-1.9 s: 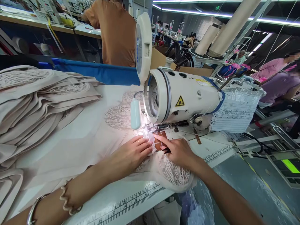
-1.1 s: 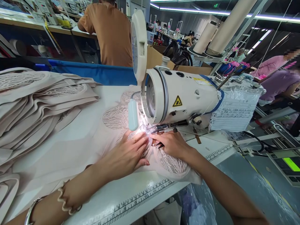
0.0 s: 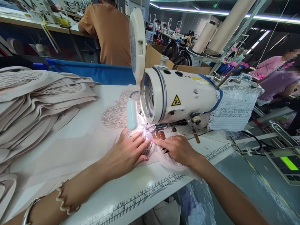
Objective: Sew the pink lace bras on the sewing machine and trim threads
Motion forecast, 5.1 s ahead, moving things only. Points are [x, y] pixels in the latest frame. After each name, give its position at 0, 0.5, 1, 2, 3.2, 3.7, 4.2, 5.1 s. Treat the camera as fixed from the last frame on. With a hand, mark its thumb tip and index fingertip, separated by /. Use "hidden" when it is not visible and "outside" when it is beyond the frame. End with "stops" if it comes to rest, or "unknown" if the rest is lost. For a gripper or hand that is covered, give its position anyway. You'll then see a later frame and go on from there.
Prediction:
pink lace bra: [142, 137] [142, 135] [143, 134] [150, 140] stops
pink lace bra: [126, 98] [126, 98] [126, 98] [42, 94] hidden outside hidden hidden
black thread snips: [165, 150] [162, 144] [161, 142] [134, 186] [130, 156] outside outside outside
left hand: [149, 154]/[150, 142] [149, 155]/[150, 140] [146, 149]/[148, 139] outside/[18, 66] unknown
right hand: [169, 144]/[154, 141] [166, 141]/[153, 136] [164, 140]/[151, 137] [117, 188]/[124, 205] [114, 153]/[108, 178] outside outside outside

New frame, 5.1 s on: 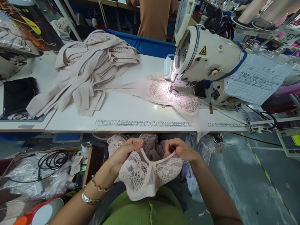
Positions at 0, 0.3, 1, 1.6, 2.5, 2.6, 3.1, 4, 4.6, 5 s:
pink lace bra: [150, 175] [146, 174] [167, 159] [160, 160] [159, 153] [159, 153] [166, 164] [172, 156] [170, 157] [169, 157]
black thread snips: [172, 149] [169, 156] [179, 165] [192, 160] [190, 148] [192, 148] [178, 157] [190, 148] [187, 150] [183, 148]
left hand: [147, 144]/[134, 152] [154, 140]/[141, 149] [162, 152]/[164, 153] [147, 147]/[146, 145] [144, 142]/[143, 143] [143, 142]/[142, 143] [168, 156]/[164, 164] [164, 151]/[159, 161] [172, 148]/[170, 155] [171, 148]/[170, 153]
right hand: [178, 149]/[171, 156] [159, 166]/[158, 168] [169, 157]/[163, 159] [182, 164]/[177, 168] [179, 143]/[178, 145] [181, 143]/[182, 148] [166, 157]/[169, 157] [176, 145]/[182, 148] [174, 145]/[174, 146] [173, 143]/[168, 147]

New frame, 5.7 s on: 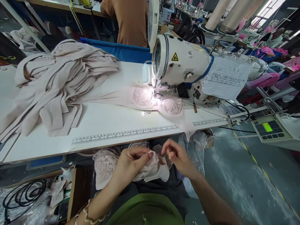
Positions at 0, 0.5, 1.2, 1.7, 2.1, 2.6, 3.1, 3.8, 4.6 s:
pink lace bra: [157, 103] [157, 103] [157, 103] [154, 99] [154, 99] [154, 100] [152, 99] [153, 101] [151, 98]
pink lace bra: [152, 167] [166, 181] [139, 163] [146, 125] stops
black thread snips: [171, 152] [223, 208] [161, 157] [170, 114] [167, 110] [165, 105] [163, 107] [164, 103] hidden
left hand: [155, 153]/[155, 159] [154, 157]/[164, 147] [125, 158]/[124, 161] [148, 109]/[153, 105] [148, 106]/[152, 109] [146, 104]/[153, 103] [144, 99]/[152, 102] [155, 108]/[154, 102] [143, 98]/[153, 97]
right hand: [164, 153]/[161, 155] outside/[190, 210] [160, 158]/[162, 158] [167, 111]/[164, 111] unknown

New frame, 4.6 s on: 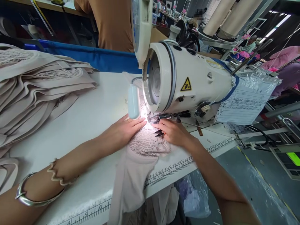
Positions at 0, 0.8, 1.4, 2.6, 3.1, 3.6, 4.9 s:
pink lace bra: [144, 128] [142, 128] [139, 127] [131, 122] [127, 121] [126, 120] [115, 106]
black thread snips: hidden [165, 137] [163, 141] [164, 141] [165, 140] [166, 140] [167, 151]
left hand: [133, 128]/[147, 123] [151, 139]/[154, 135] [143, 133]/[148, 137] [144, 133]/[144, 136] [145, 138]/[154, 138] [139, 133]/[151, 134] [42, 102]/[4, 75]

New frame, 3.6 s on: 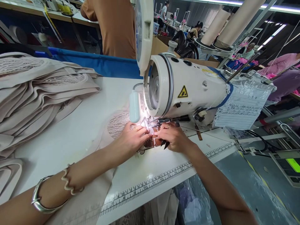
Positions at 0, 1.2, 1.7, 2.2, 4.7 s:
pink lace bra: [127, 123] [120, 107] stops
pink lace bra: hidden outside hidden hidden [141, 187]
black thread snips: [165, 144] [166, 154] [164, 154] [189, 163] [142, 174]
left hand: [140, 137]/[151, 138] [50, 106]/[19, 81] unknown
right hand: [162, 135]/[157, 140] [170, 148]/[163, 155] [166, 151]/[162, 155] [168, 155]/[156, 160] [143, 172]/[138, 175]

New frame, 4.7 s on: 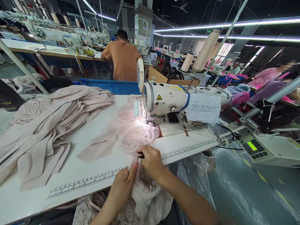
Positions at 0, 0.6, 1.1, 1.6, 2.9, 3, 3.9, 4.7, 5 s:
pink lace bra: [140, 159] [139, 159] [141, 155] [149, 145] [149, 146] [150, 146] [151, 146] [149, 144] [148, 142]
black thread snips: [141, 155] [136, 163] [149, 151] [154, 129] [149, 136] [149, 136] [150, 133] [158, 145] [156, 139]
right hand: [142, 154]/[138, 155] [135, 166]/[138, 164] [148, 153]/[150, 157] [152, 128]/[152, 130] [151, 133]/[147, 129] [151, 132]/[147, 129] [155, 132]/[148, 130] [156, 140]/[157, 142] [160, 139]/[149, 130]

